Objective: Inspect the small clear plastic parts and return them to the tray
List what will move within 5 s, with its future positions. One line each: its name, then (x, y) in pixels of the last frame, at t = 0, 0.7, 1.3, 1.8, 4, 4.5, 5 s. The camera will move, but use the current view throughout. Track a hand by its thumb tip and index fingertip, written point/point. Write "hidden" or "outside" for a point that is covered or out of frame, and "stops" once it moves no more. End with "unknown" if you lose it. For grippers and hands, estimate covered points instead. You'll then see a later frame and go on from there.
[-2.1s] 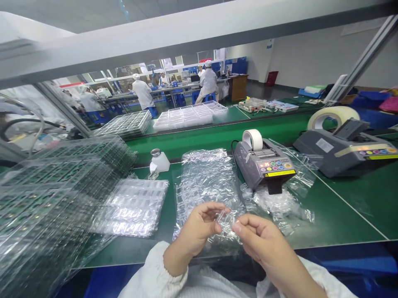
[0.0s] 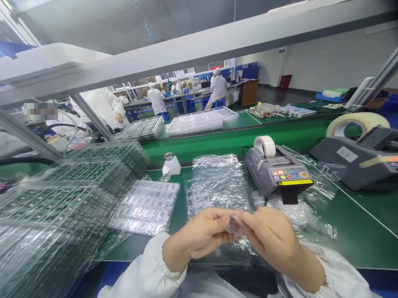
small clear plastic part: (234, 224) (235, 229) (234, 233) (241, 237) hidden (164, 161) (164, 161)
left hand: (232, 215)/(248, 220) (234, 220)/(251, 224) (235, 223)/(252, 240) (236, 231)/(255, 231) (204, 134)/(200, 132) (205, 234)/(204, 240) (235, 278)/(232, 243)
right hand: (245, 223)/(237, 219) (253, 232)/(246, 233) (250, 228)/(239, 226) (247, 216)/(245, 216) unknown

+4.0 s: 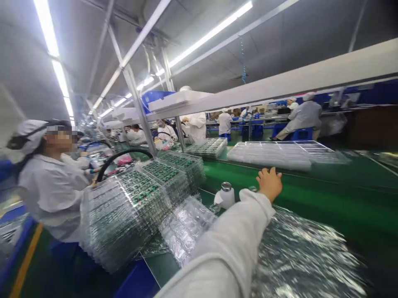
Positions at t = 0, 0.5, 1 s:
left hand: (282, 175)/(275, 169) outside outside

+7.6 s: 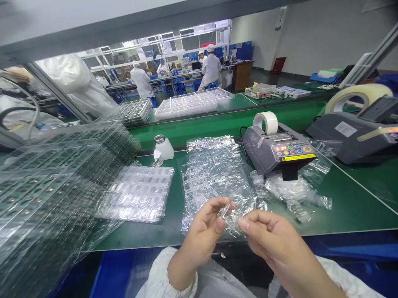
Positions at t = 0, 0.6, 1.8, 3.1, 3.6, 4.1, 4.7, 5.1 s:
small clear plastic part: (227, 212) (222, 199) (180, 132) hidden hidden hidden hidden hidden
small clear plastic part: hidden hidden hidden (233, 220) hidden hidden (262, 196) (258, 199)
piece of clear tape: hidden hidden hidden hidden (290, 169) (293, 169) (253, 203) (248, 208)
left hand: (222, 219)/(228, 203) (215, 187)/(234, 194) unknown
right hand: (239, 218)/(243, 234) (231, 205)/(223, 191) (219, 192)/(216, 197) (308, 162)/(302, 148) (321, 171)/(307, 157) (302, 168)/(307, 182) (260, 202)/(258, 216) (258, 205)/(266, 221)

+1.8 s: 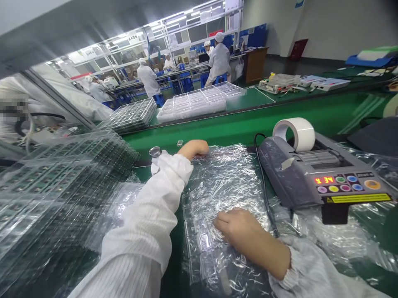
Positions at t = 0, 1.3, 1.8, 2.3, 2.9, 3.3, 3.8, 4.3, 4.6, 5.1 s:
small clear plastic part: hidden hidden hidden hidden hidden hidden (241, 221) (189, 171) (168, 151) (168, 151)
piece of clear tape: hidden hidden (337, 212) (346, 216) (285, 297) (274, 286) hidden hidden hidden hidden
right hand: (227, 224)/(223, 232) (382, 215)/(364, 184) outside/(370, 196) (374, 231)/(377, 246) outside outside (234, 235)/(242, 191) (228, 228)/(224, 232) (228, 216)/(218, 221) (235, 220)/(229, 227)

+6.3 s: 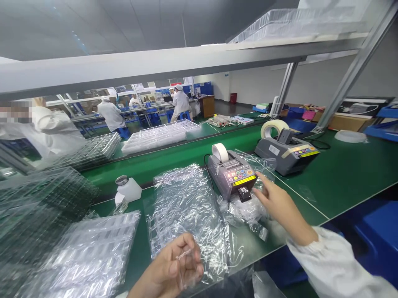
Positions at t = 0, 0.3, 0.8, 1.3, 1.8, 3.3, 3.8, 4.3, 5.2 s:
small clear plastic part: (187, 267) (180, 268) (186, 271) (190, 242) (191, 252) (174, 203) (156, 164) (146, 170) hidden
piece of clear tape: (244, 191) (244, 198) (243, 196) (235, 218) (209, 250) hidden hidden hidden hidden
left hand: (177, 259)/(190, 248) (172, 262)/(186, 247) (179, 265)/(191, 252) (191, 244)/(196, 225) (194, 257)/(199, 231) (183, 193)/(193, 196) (160, 162)/(156, 162) unknown
right hand: (257, 189)/(255, 177) (250, 195)/(244, 200) (245, 193)/(245, 197) (236, 219)/(243, 230) (209, 249)/(217, 262) (193, 223)/(191, 201) (196, 217)/(194, 214) (179, 213)/(177, 214) (188, 213)/(189, 220)

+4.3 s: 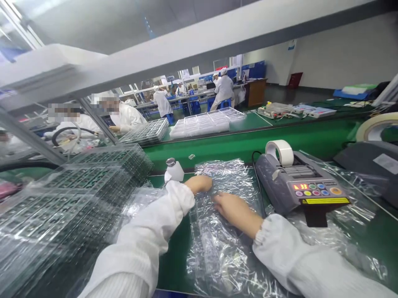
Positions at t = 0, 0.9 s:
right hand: (220, 207)/(217, 207) (237, 216)/(237, 224)

